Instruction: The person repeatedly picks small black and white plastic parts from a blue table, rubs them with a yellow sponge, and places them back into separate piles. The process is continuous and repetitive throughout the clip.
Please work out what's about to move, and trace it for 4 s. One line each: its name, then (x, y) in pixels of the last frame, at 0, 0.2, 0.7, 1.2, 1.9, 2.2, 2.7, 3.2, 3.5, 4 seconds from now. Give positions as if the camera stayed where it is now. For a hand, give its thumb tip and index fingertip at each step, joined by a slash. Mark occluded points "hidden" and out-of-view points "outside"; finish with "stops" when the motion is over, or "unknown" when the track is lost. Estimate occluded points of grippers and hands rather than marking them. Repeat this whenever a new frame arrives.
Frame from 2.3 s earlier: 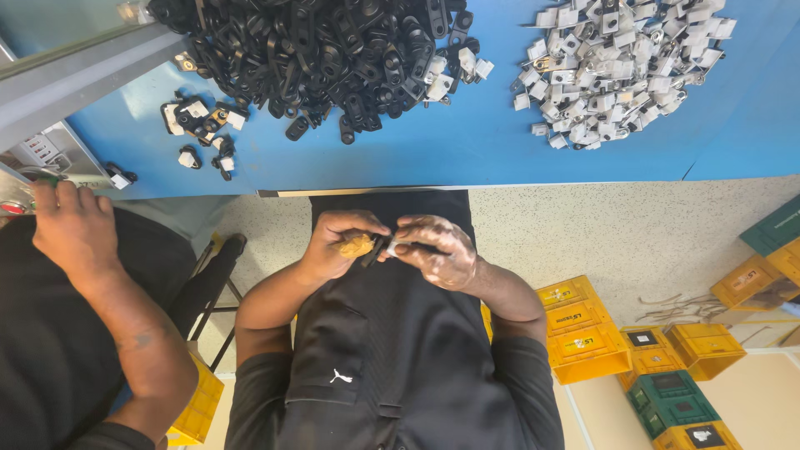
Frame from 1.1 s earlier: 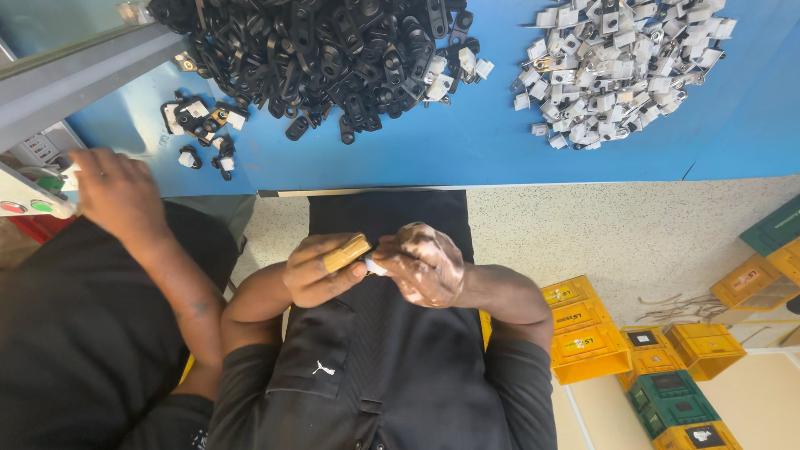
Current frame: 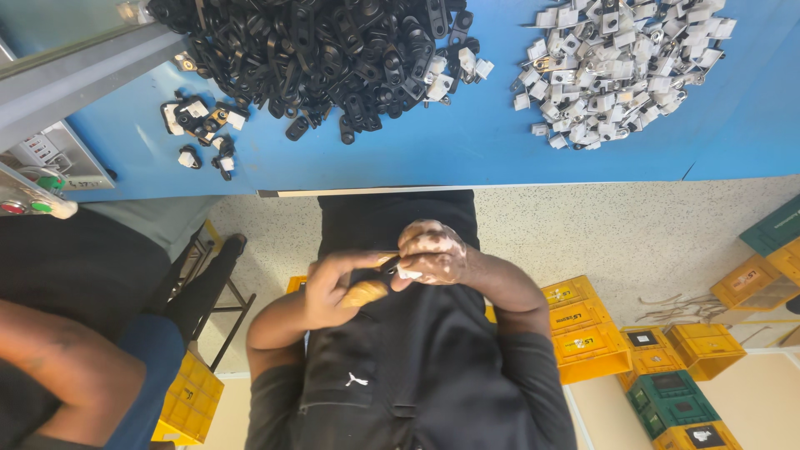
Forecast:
pile of white plastic and metal parts: (615, 65) (615, 65) (615, 65) (615, 65) (615, 65) (615, 65) (550, 74) (513, 68) (511, 67) (475, 76)
black oval plastic part: (389, 266) (410, 262) (366, 268) (321, 273) (254, 165) (134, 148) (119, 121) stops
small white plastic part: (406, 273) (404, 273) (399, 273) (335, 283) (269, 177) (151, 150) (131, 126) stops
left hand: (383, 290)/(371, 260) (399, 274)/(389, 268) (391, 259)/(375, 245) (312, 287)/(302, 268) (250, 170)/(237, 167) (139, 148)/(113, 144) (268, 135)/(250, 122) (468, 190)/(480, 191) (472, 183)/(478, 186) (410, 169)/(424, 162)
right hand: (393, 288)/(402, 264) (420, 285)/(426, 262) (401, 267)/(389, 251) (327, 272)/(345, 269) (377, 210)/(382, 165) (710, 93)/outside (562, 128)/(593, 77) (613, 103)/(662, 57) outside (431, 141)/(442, 123)

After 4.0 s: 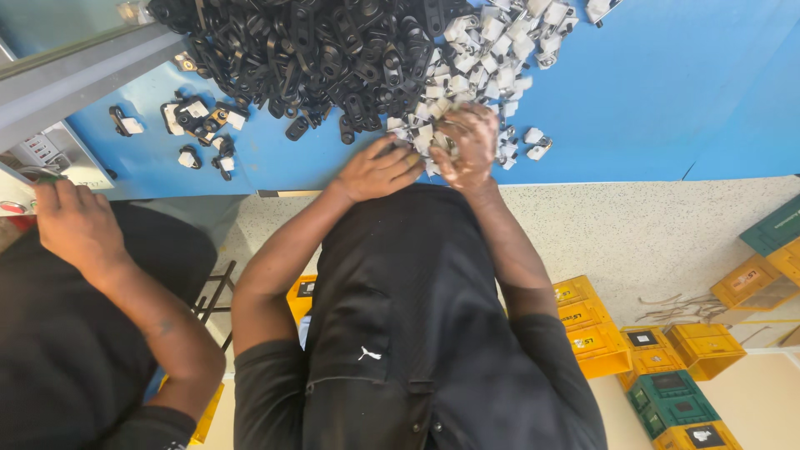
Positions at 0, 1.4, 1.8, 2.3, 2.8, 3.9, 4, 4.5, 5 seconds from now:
pile of white plastic and metal parts: (475, 77) (465, 91) stops
black oval plastic part: (298, 127) (308, 157) (356, 215) (359, 226) (363, 249) hidden hidden (350, 265) (332, 258)
small white plastic part: hidden (408, 225) (372, 220) (371, 229) hidden (364, 272) (365, 262) (366, 273) (363, 279)
left hand: (409, 171)/(423, 164) (324, 149)/(311, 148) (336, 223)/(341, 203) (352, 237)/(353, 214) (351, 249)/(363, 232) (351, 278)/(344, 241) (351, 267)/(335, 243) (343, 274)/(333, 253) (330, 287)/(309, 253)
right hand: (431, 143)/(442, 124) (405, 234)/(396, 215) (375, 216)/(375, 209) (375, 229)/(382, 229) (377, 258)/(378, 254) (367, 268)/(369, 252) (359, 269)/(386, 261) (357, 283)/(366, 260) (350, 265)/(352, 258)

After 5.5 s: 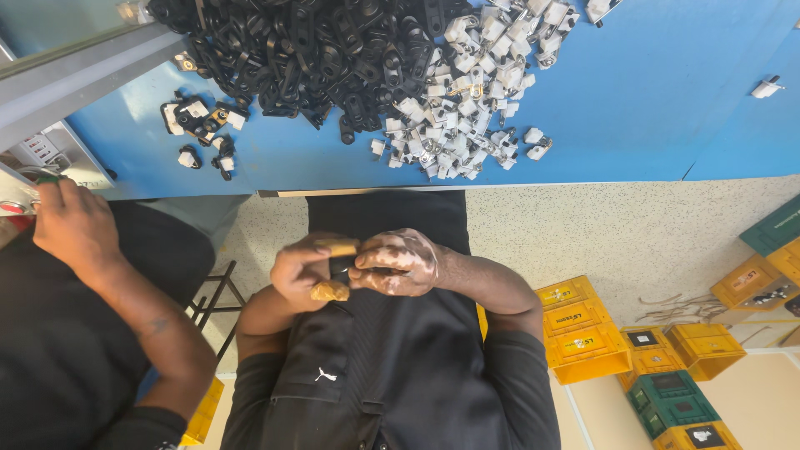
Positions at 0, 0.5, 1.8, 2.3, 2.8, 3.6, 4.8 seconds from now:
black oval plastic part: (341, 266) hidden (163, 121) stops
small white plastic part: (358, 283) (354, 289) (159, 121) stops
black oval plastic part: hidden hidden hidden (332, 183) (351, 236) (351, 242) (330, 272)
small white plastic part: hidden hidden hidden (383, 220) (377, 230) (365, 250) (351, 278)
left hand: (338, 292)/(324, 252) (346, 279)/(333, 254) (247, 139)/(227, 131) (325, 184)/(319, 172) (341, 236)/(351, 227) (358, 262)/(353, 253) (332, 282)/(320, 256)
right hand: (359, 279)/(375, 277) (359, 288)/(353, 270) (393, 170)/(383, 151) (390, 222)/(376, 217) (366, 252)/(368, 244) (362, 251)/(385, 240) (345, 281)/(342, 267)

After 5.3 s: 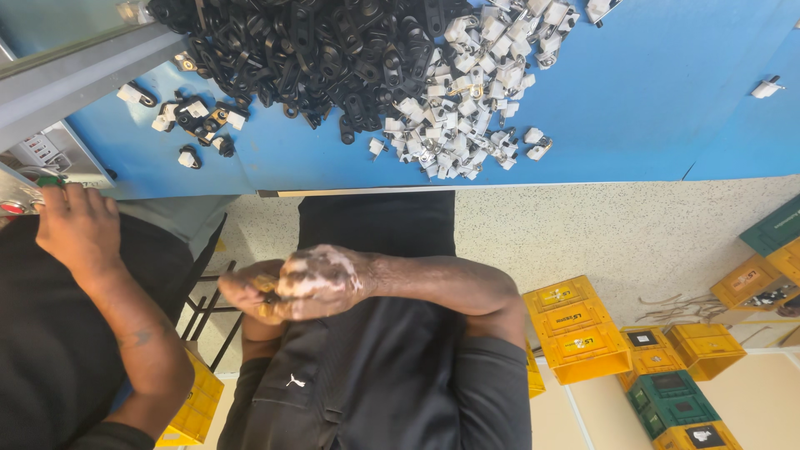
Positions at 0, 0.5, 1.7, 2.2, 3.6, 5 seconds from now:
black oval plastic part: hidden hidden (241, 171) (142, 131) stops
small white plastic part: hidden hidden (248, 174) (131, 123) stops
small white plastic part: hidden hidden hidden hidden (365, 237) (359, 259)
left hand: (331, 299)/(316, 277) (329, 307)/(316, 282) (219, 173)/(200, 170) (302, 99)/(276, 87) (340, 244)/(352, 213) (351, 262)/(342, 238)
right hand: (290, 308)/(287, 295) (307, 310)/(301, 305) (382, 174)/(371, 156) (439, 136)/(434, 107) (367, 237)/(366, 230) (360, 262)/(372, 262)

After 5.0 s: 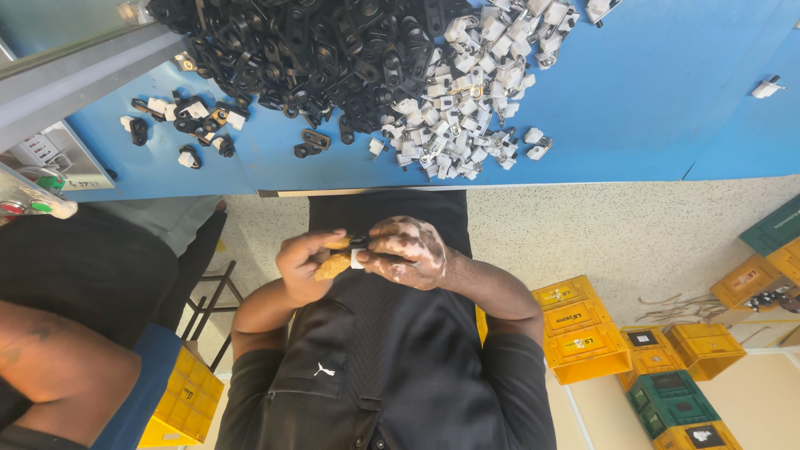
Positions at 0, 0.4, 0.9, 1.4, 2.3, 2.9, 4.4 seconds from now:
black oval plastic part: (358, 244) (362, 255) (356, 255) (352, 254) (330, 281) (319, 250) hidden
small white plastic part: (358, 259) (373, 259) (379, 270) (378, 268) (344, 285) (335, 262) hidden
black oval plastic part: (316, 139) (316, 139) (316, 139) (316, 139) (316, 139) (316, 139) (334, 223)
small white plastic part: (376, 148) (376, 148) (376, 148) (376, 148) (376, 148) (376, 148) (358, 225)
left hand: (349, 262)/(340, 238) (352, 258)/(345, 250) (362, 275)/(347, 245) (348, 279)/(332, 263) (335, 286)/(320, 265) (324, 254)/(326, 230) (313, 216)/(329, 202)
right hand: (359, 262)/(371, 262) (368, 263)/(383, 250) (367, 264)/(386, 263) (354, 266)/(359, 252) (346, 272)/(358, 272) (335, 261)/(339, 249) (362, 230)/(358, 217)

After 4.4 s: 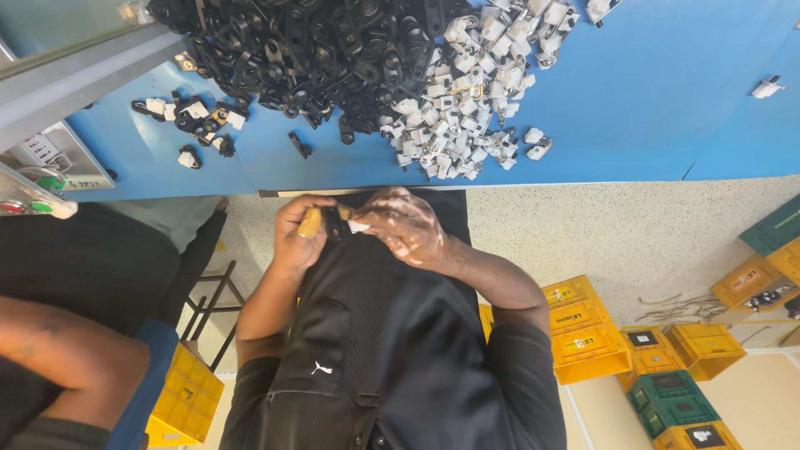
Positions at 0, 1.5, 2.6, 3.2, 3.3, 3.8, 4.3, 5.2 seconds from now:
black oval plastic part: (334, 224) (341, 256) (345, 272) (274, 209) (265, 200) (221, 161) (212, 158) (212, 158)
small white plastic part: (358, 226) (353, 261) (360, 277) (344, 284) (340, 287) (235, 164) (202, 155) (202, 155)
black oval plastic part: (299, 145) (299, 145) (299, 145) (299, 145) (299, 145) (299, 145) (318, 172) (349, 215)
left hand: (313, 217)/(329, 203) (331, 253)/(320, 238) (350, 276)/(325, 257) (341, 271)/(321, 252) (338, 286)/(318, 272) (227, 169)/(212, 166) (307, 158)/(297, 149) (331, 211)/(343, 197)
right hand: (362, 231)/(358, 218) (347, 275)/(351, 253) (361, 266)/(368, 261) (347, 280)/(361, 276) (341, 279)/(356, 274) (369, 194)/(359, 181) (386, 156)/(383, 140) (378, 257)/(363, 251)

